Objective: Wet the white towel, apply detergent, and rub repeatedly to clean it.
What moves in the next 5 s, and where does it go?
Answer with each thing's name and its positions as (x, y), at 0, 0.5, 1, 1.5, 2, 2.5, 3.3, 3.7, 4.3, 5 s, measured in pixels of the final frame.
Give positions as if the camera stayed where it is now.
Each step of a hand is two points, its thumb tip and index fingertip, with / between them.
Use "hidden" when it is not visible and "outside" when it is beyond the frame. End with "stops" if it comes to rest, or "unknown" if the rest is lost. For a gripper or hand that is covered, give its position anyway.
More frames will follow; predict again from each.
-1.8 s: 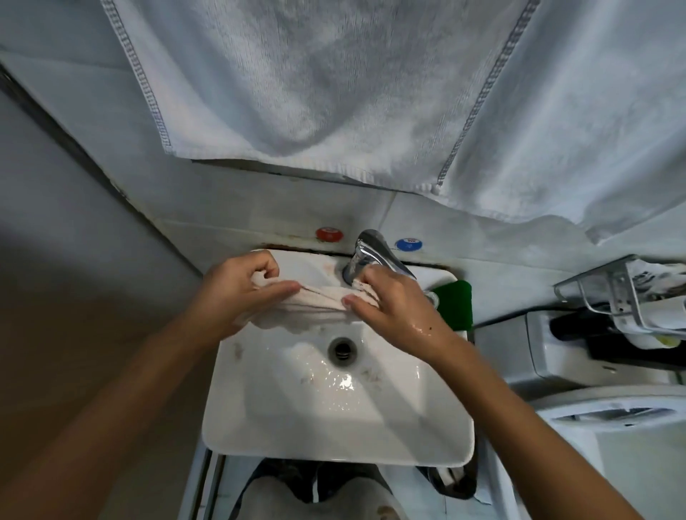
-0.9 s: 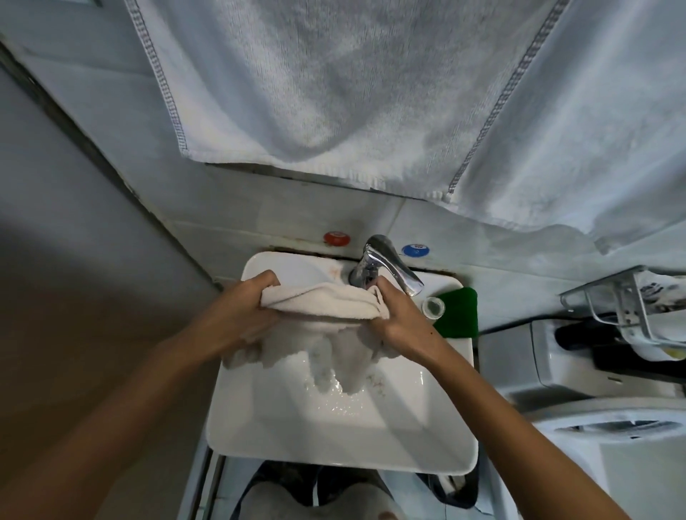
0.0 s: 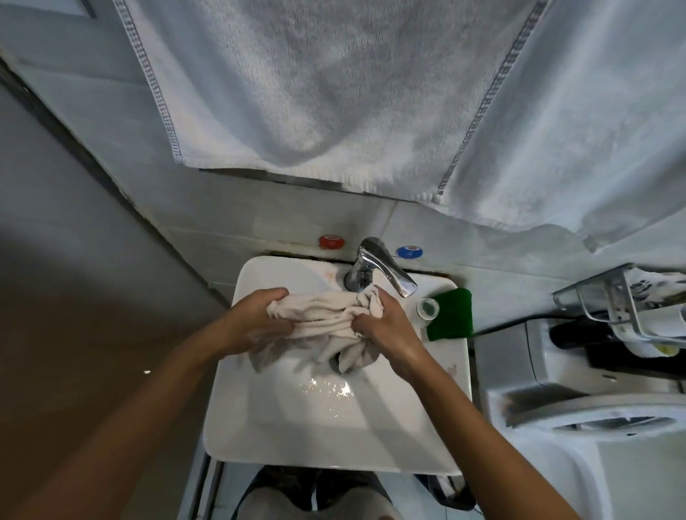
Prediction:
small white towel: (322, 322) (326, 305) (340, 295) (326, 288) (344, 274) (331, 309) (344, 326) (338, 346) (351, 320) (345, 288)
left hand: (295, 328)/(281, 320) (319, 270)/(321, 296) (330, 277)/(331, 302) (316, 247)/(319, 270) (339, 263)/(343, 291) (315, 261)/(314, 293) (329, 317)/(321, 312) (308, 365)/(306, 355) (347, 293)/(341, 314) (331, 256)/(345, 269)
right hand: (352, 323)/(348, 308) (327, 279)/(324, 292) (342, 273)/(337, 282) (330, 267)/(326, 280) (345, 258)/(341, 265) (333, 282)/(328, 295) (362, 329)/(356, 304) (361, 353)/(368, 352) (358, 279)/(348, 292) (356, 268)/(342, 276)

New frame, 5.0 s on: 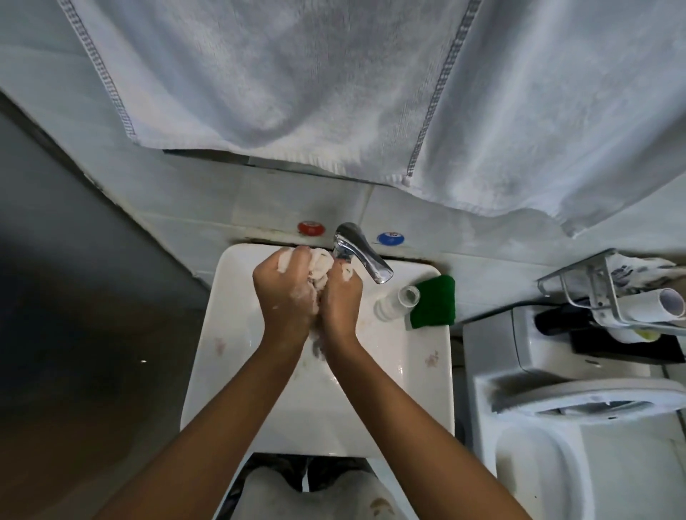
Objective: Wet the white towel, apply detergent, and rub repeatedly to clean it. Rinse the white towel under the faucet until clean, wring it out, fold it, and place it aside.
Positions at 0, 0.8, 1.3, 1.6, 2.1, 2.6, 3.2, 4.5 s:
small white towel: (317, 274) (323, 266) (308, 279) (308, 282) (333, 290) (323, 295) (326, 337) (334, 344)
left hand: (302, 242)/(315, 255) (320, 260)/(321, 277) (296, 243)/(303, 262) (299, 240)/(307, 261) (322, 274)/(329, 295) (317, 268)/(318, 276) (317, 293)/(315, 314) (343, 307)/(343, 314)
right hand: (329, 255)/(315, 263) (332, 226)/(328, 242) (321, 247)/(314, 266) (321, 253)/(310, 267) (333, 262)/(322, 271) (334, 271)/(324, 286) (347, 283)/(361, 279) (344, 293)/(330, 309)

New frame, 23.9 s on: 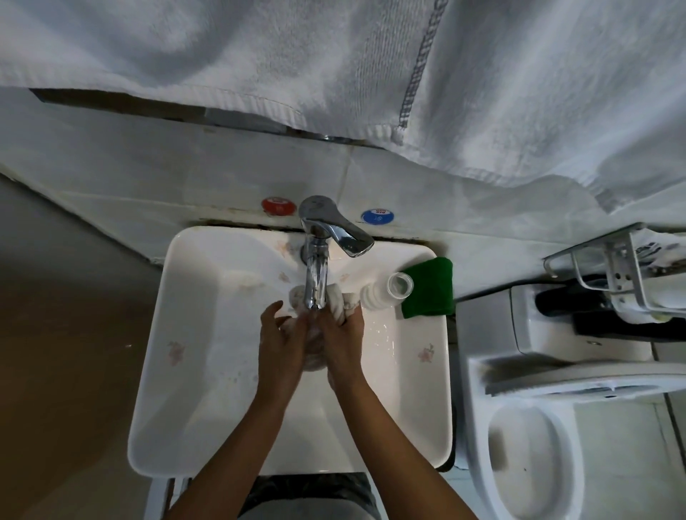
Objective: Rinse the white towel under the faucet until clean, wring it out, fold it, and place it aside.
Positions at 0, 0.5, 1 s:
left hand: (308, 309)/(284, 300) (290, 314)/(294, 314) (297, 302)/(286, 299)

